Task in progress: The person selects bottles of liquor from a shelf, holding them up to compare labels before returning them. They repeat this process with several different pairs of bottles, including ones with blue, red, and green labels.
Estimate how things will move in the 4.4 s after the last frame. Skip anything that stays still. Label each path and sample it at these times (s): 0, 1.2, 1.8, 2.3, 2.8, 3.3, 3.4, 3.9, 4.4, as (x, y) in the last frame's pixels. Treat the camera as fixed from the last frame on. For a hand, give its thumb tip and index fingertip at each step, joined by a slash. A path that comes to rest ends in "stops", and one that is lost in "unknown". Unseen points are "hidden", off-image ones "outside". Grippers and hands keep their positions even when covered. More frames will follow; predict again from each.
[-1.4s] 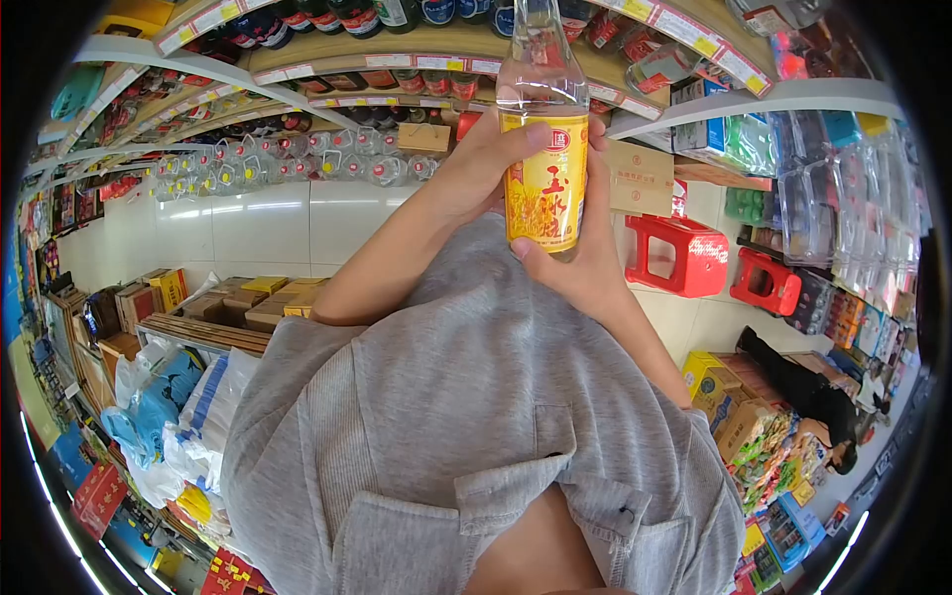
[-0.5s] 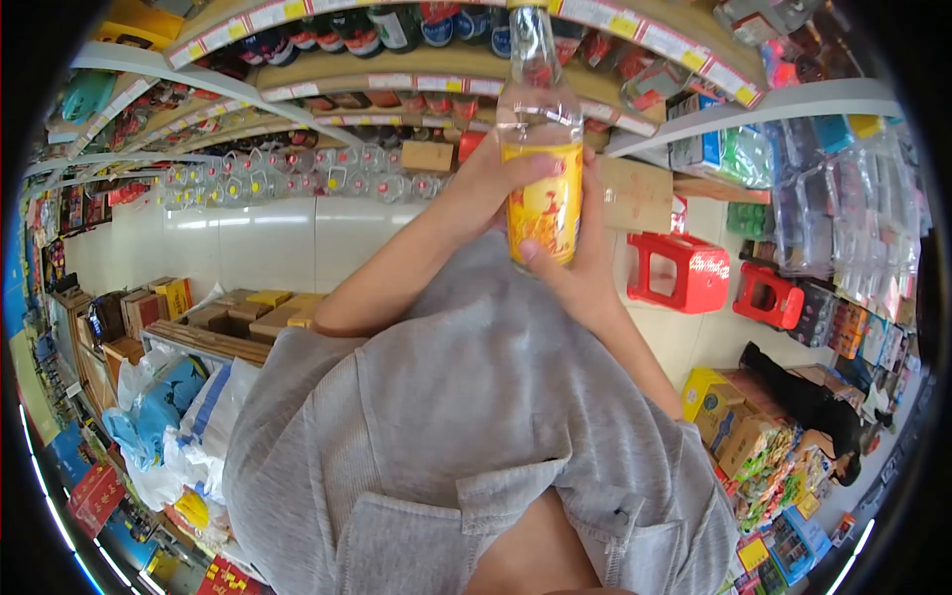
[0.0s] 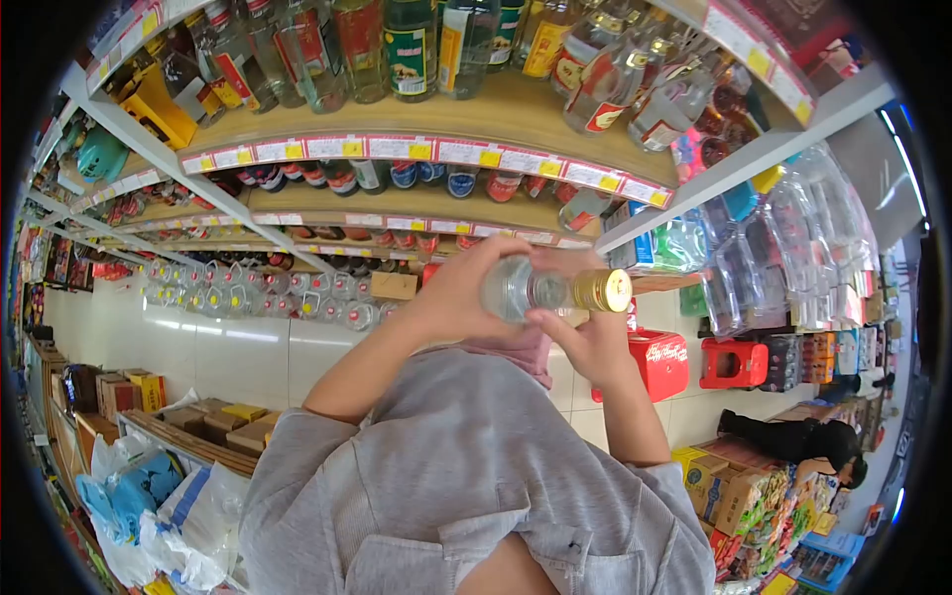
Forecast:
clear liquor bottle with yellow label and gold cap: (533, 289) (555, 34) (548, 44) (560, 45) (561, 46) (558, 50) (558, 51) (558, 47) (558, 63)
left hand: (521, 325)/(528, 251) (566, 83)/(535, 45) (544, 90)/(525, 50) (551, 96)/(522, 56) (559, 102)/(523, 66) (552, 97)/(522, 51) (553, 99)/(522, 53) (557, 95)/(523, 67) (556, 107)/(519, 70)
right hand: (531, 314)/(543, 266) (563, 19)/(594, 5) (564, 7)/(587, 15) (590, 153)/(608, 119) (537, 283)/(544, 261) (498, 328)/(497, 307) (496, 330)/(493, 311) (486, 340)/(482, 322) (480, 342)/(476, 332)

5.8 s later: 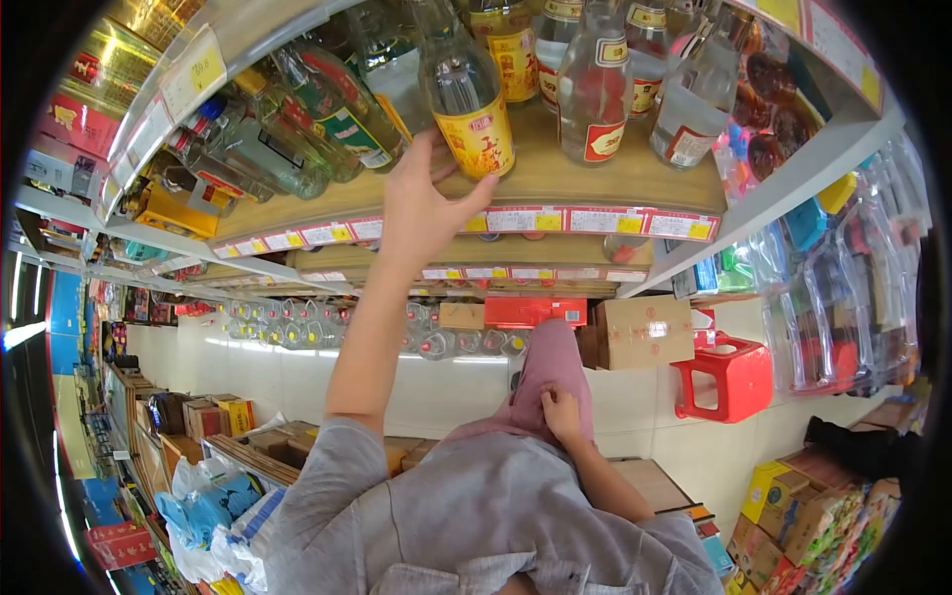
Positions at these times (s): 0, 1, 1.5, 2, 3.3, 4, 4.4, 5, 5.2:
clear liquor bottle with yellow label and gold cap: (466, 101) (494, 83) (493, 74) (463, 93) (451, 109) (377, 208) (374, 299) (345, 345) (315, 382)
clear liquor bottle with yellow label and gold cap: (504, 42) (504, 42) (504, 42) (504, 42) (504, 42) (487, 51) (464, 71) (392, 149) (430, 385)
left hand: (495, 175)/(451, 131) (517, 155)/(469, 120) (532, 140)/(469, 110) (508, 150)/(446, 125) (488, 170)/(421, 130) (450, 215)/(417, 188) (454, 322)/(413, 267) (418, 377)/(390, 337) (384, 423)/(352, 342)
right hand: (548, 393)/(545, 392) (551, 388)/(546, 388) (554, 387)/(550, 386) (560, 382)/(559, 382) outside outside outside (375, 148)/(430, 116) (364, 367)/(394, 252)

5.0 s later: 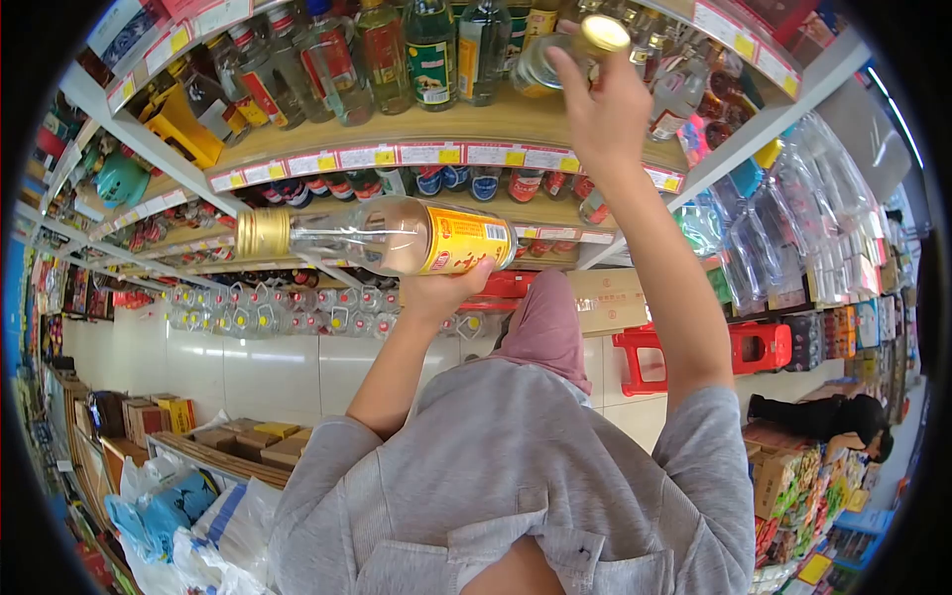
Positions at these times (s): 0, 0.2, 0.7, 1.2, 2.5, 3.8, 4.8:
clear liquor bottle with yellow label and gold cap: (409, 238) (399, 255) (477, 308) (489, 311) (514, 314) (555, 326) (561, 328)
clear liquor bottle with yellow label and gold cap: (556, 62) (630, 157) (580, 362) (582, 369) (593, 316) (605, 324) (605, 325)
left hand: (484, 266)/(460, 228) (480, 287)/(443, 217) (445, 308)/(499, 302) (455, 299)/(514, 303) (481, 291)/(536, 300) (535, 305)/(565, 317) (547, 314)/(554, 309)
right hand: (551, 57)/(582, 55) (663, 103)/(657, 79) (602, 287)/(578, 292) (606, 362)/(551, 343) (630, 311)/(565, 311) (636, 324)/(583, 320) (640, 328)/(597, 313)

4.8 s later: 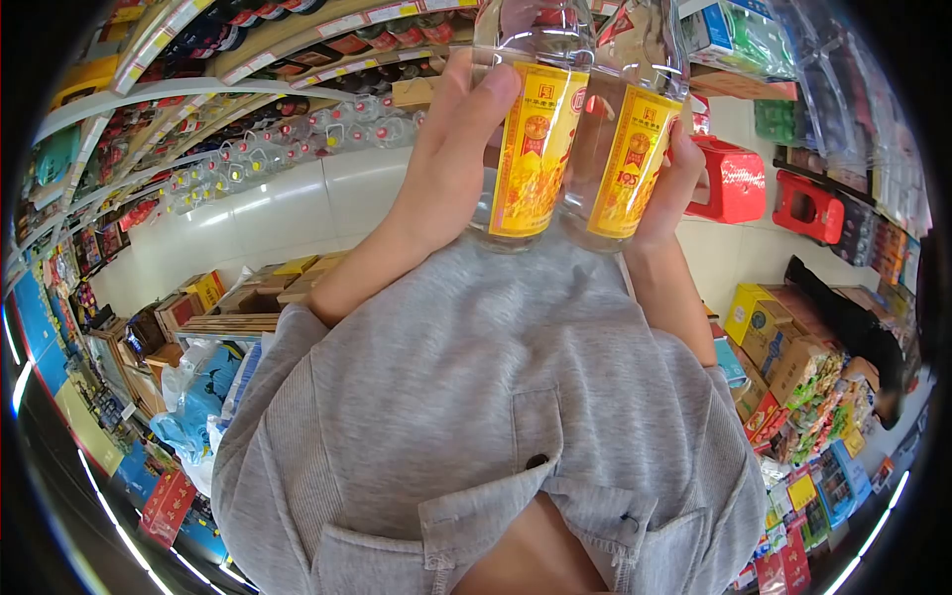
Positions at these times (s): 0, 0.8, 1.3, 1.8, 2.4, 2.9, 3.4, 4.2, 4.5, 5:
clear liquor bottle with yellow label and gold cap: (535, 101) (509, 81) (500, 89) (480, 107) (480, 112) (496, 115) (511, 112) (504, 107) (502, 104) (489, 105)
clear liquor bottle with yellow label and gold cap: (632, 112) (606, 90) (605, 71) (582, 54) (571, 50) (582, 56) (591, 59) (588, 55) (584, 54) (575, 54)
left hand: (496, 73)/(527, 70) (469, 48)/(541, 84) (461, 67)/(544, 80) (531, 167)/(543, 103) (503, 137)/(544, 96) (529, 139)/(534, 90) (541, 133)/(560, 103) (533, 126)/(541, 91) (532, 122)/(546, 91) (511, 118)/(529, 99)
right hand: (693, 123)/(610, 81) (666, 91)/(568, 77) (663, 53)/(585, 43) (621, 19)/(561, 27) (609, 21)/(560, 32) (620, 28)/(568, 43) (627, 31)/(576, 42) (621, 28)/(568, 38) (618, 28)/(565, 40) (608, 26)/(557, 37)

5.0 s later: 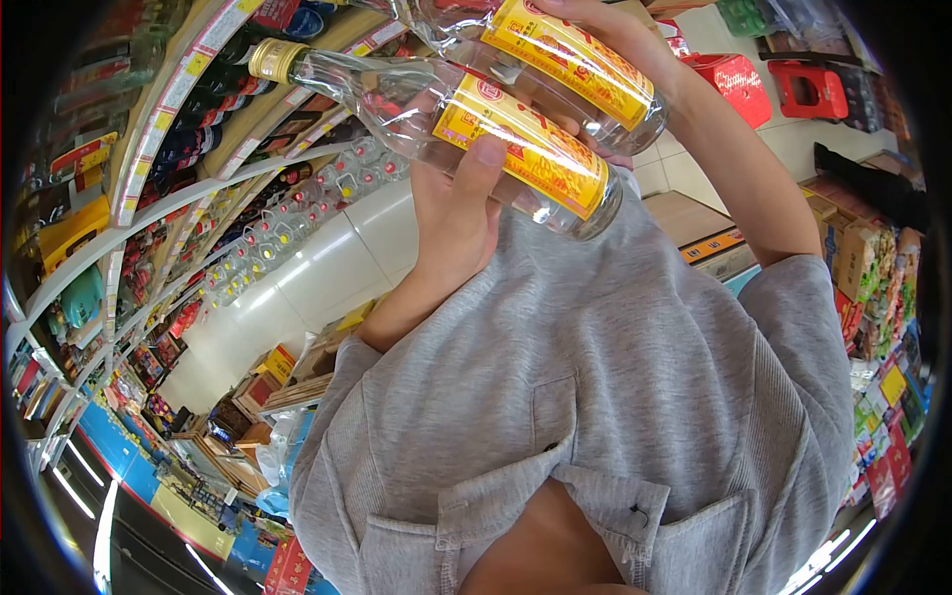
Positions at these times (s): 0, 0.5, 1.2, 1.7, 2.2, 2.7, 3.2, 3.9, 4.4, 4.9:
clear liquor bottle with yellow label and gold cap: (467, 123) (416, 145) (394, 147) (393, 159) (399, 150) (427, 122) (437, 101) (442, 100) (446, 101) (450, 104)
clear liquor bottle with yellow label and gold cap: (525, 39) (532, 61) (543, 78) (537, 82) (538, 84) (554, 75) (566, 63) stops
left hand: (491, 130)/(502, 101) (357, 136)/(447, 103) (325, 140)/(419, 101) (323, 143)/(434, 101) (333, 143)/(440, 99) (359, 112)/(469, 80) (366, 84)/(485, 69) (379, 80)/(485, 66) (386, 82)/(489, 67) (392, 91)/(488, 69)
right hand: outside/(501, 29) (568, 15)/(492, 61) (598, 46)/(494, 84) (601, 46)/(489, 74) (597, 50)/(496, 72) (615, 42)/(506, 68) (624, 33)/(523, 55) (618, 41)/(531, 53) (613, 43)/(532, 52) (617, 40)/(526, 61)

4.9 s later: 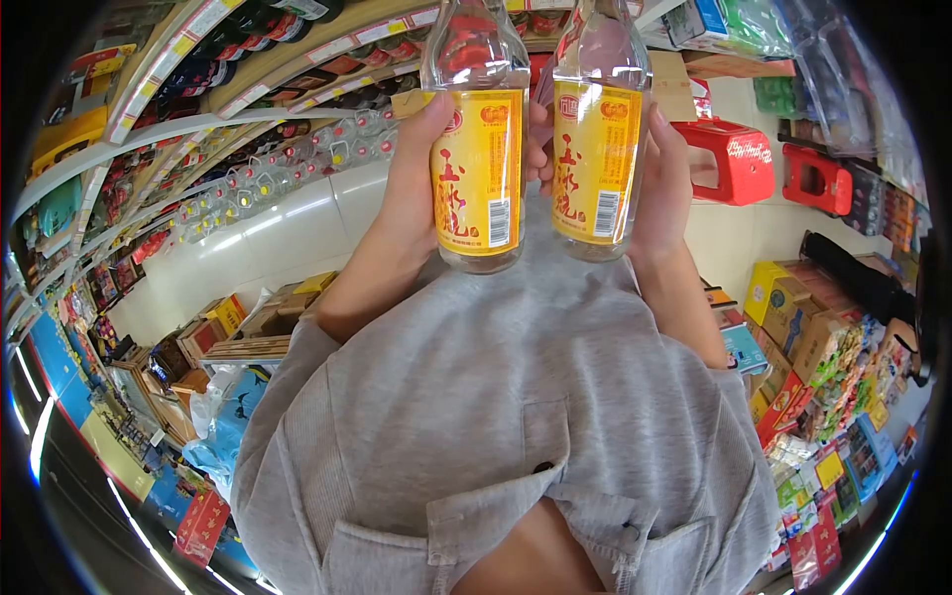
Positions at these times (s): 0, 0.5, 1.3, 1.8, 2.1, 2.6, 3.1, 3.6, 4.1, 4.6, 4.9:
clear liquor bottle with yellow label and gold cap: (478, 119) (473, 126) (466, 130) (479, 132) (483, 140) (475, 144) (480, 145) (461, 119) (486, 127) (501, 132) (507, 137)
clear liquor bottle with yellow label and gold cap: (599, 113) (598, 118) (590, 124) (596, 122) (601, 128) (606, 140) (650, 134) (672, 144) (678, 143) (671, 146) (666, 143)
left hand: (426, 89)/(526, 94) (417, 92)/(525, 93) (422, 106)/(518, 110) (465, 173)/(505, 104) (475, 192)/(510, 105) (456, 203)/(512, 106) (425, 197)/(541, 116) (364, 103)/(517, 85) (410, 162)/(538, 109) (461, 179)/(538, 93) (454, 150)/(544, 106)
right hand: (660, 105)/(563, 95) (650, 113)/(570, 92) (649, 119)/(558, 97) (642, 157)/(556, 129) (639, 176)/(560, 128) (621, 202)/(582, 127) (737, 182)/(560, 118) (745, 176)/(578, 142) (730, 172)/(593, 137) (698, 168)/(596, 139) (691, 164)/(584, 138)

